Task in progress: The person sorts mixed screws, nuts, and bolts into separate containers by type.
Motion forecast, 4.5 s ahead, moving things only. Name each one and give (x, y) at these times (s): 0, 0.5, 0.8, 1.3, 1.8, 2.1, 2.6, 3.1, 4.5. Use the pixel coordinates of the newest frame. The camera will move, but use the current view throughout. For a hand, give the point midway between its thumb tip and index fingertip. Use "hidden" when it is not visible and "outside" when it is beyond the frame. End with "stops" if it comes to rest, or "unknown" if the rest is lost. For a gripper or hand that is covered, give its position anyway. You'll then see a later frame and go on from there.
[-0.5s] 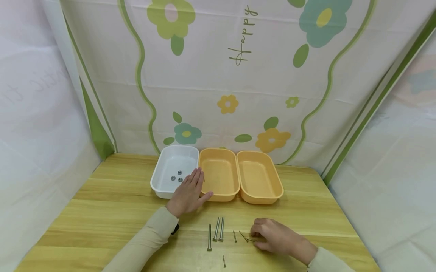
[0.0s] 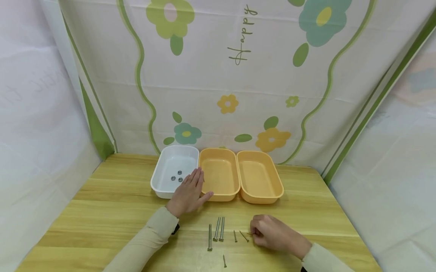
small brass screw: (251, 234) (254, 228) (254, 218) (244, 199) (233, 185) (228, 176) (223, 167) (209, 172) (209, 172)
right hand: (256, 239) (258, 232) (257, 222) (249, 202) (238, 188) (232, 179) (225, 170) (227, 166) (226, 227)

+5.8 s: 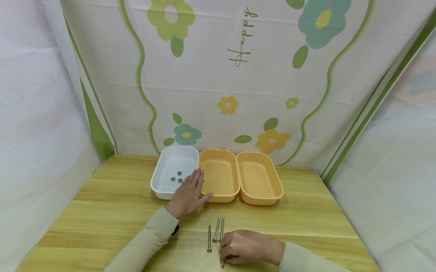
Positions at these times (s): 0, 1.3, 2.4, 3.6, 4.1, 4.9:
small brass screw: (223, 263) (234, 207) (219, 176) (220, 190) stops
right hand: (223, 266) (237, 209) (222, 177) (235, 185) (240, 214) (245, 241)

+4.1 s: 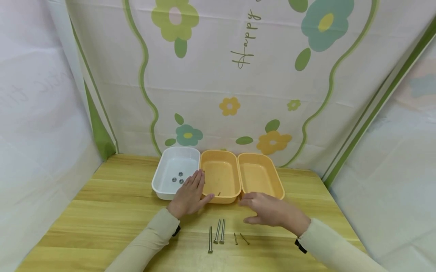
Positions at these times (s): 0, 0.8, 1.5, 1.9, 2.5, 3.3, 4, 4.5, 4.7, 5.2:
small brass screw: (245, 239) (245, 239) (245, 237) (244, 226) (242, 206) (232, 176) (211, 172) stops
right hand: (242, 215) (246, 242) (250, 240) (249, 230) (243, 210) (234, 180) (226, 171) (232, 174) (235, 180) (240, 204)

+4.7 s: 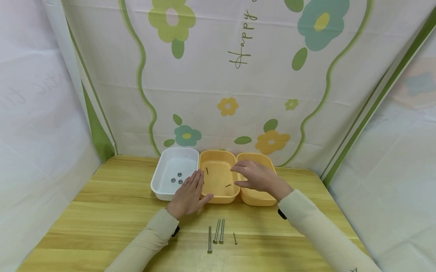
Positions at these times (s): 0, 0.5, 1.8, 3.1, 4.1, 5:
small brass screw: (235, 239) (235, 239) (234, 239) (235, 201) (209, 177) (209, 177)
right hand: (234, 179) (239, 203) (234, 245) (239, 204) (220, 171) (244, 172)

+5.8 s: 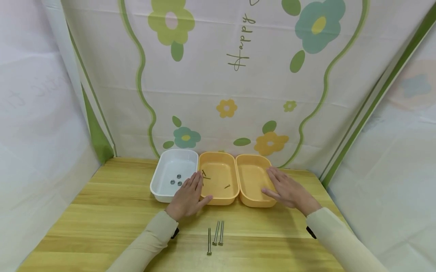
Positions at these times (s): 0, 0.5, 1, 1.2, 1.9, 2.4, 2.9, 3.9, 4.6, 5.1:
long silver hex bolt: (209, 242) (209, 242) (209, 242) (209, 242) (209, 242) (209, 242) (209, 241) (205, 246) (218, 216) (231, 193)

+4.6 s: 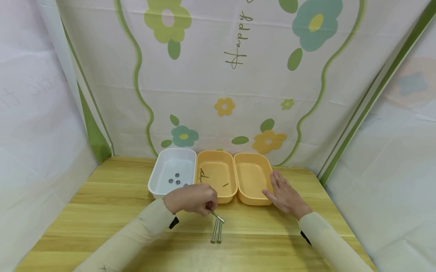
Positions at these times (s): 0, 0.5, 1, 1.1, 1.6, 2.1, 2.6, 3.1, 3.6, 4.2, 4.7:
long silver hex bolt: (215, 215) (229, 192) (243, 180) (244, 179) (243, 165) stops
long silver hex bolt: (215, 231) (215, 231) (215, 231) (215, 231) (215, 231) (215, 231) (215, 231) (215, 231) (215, 231) (209, 235) (205, 228)
left hand: (209, 214) (223, 192) (234, 180) (237, 179) (247, 175) (237, 174) (225, 184) (219, 211) (216, 230) (206, 234) (200, 230)

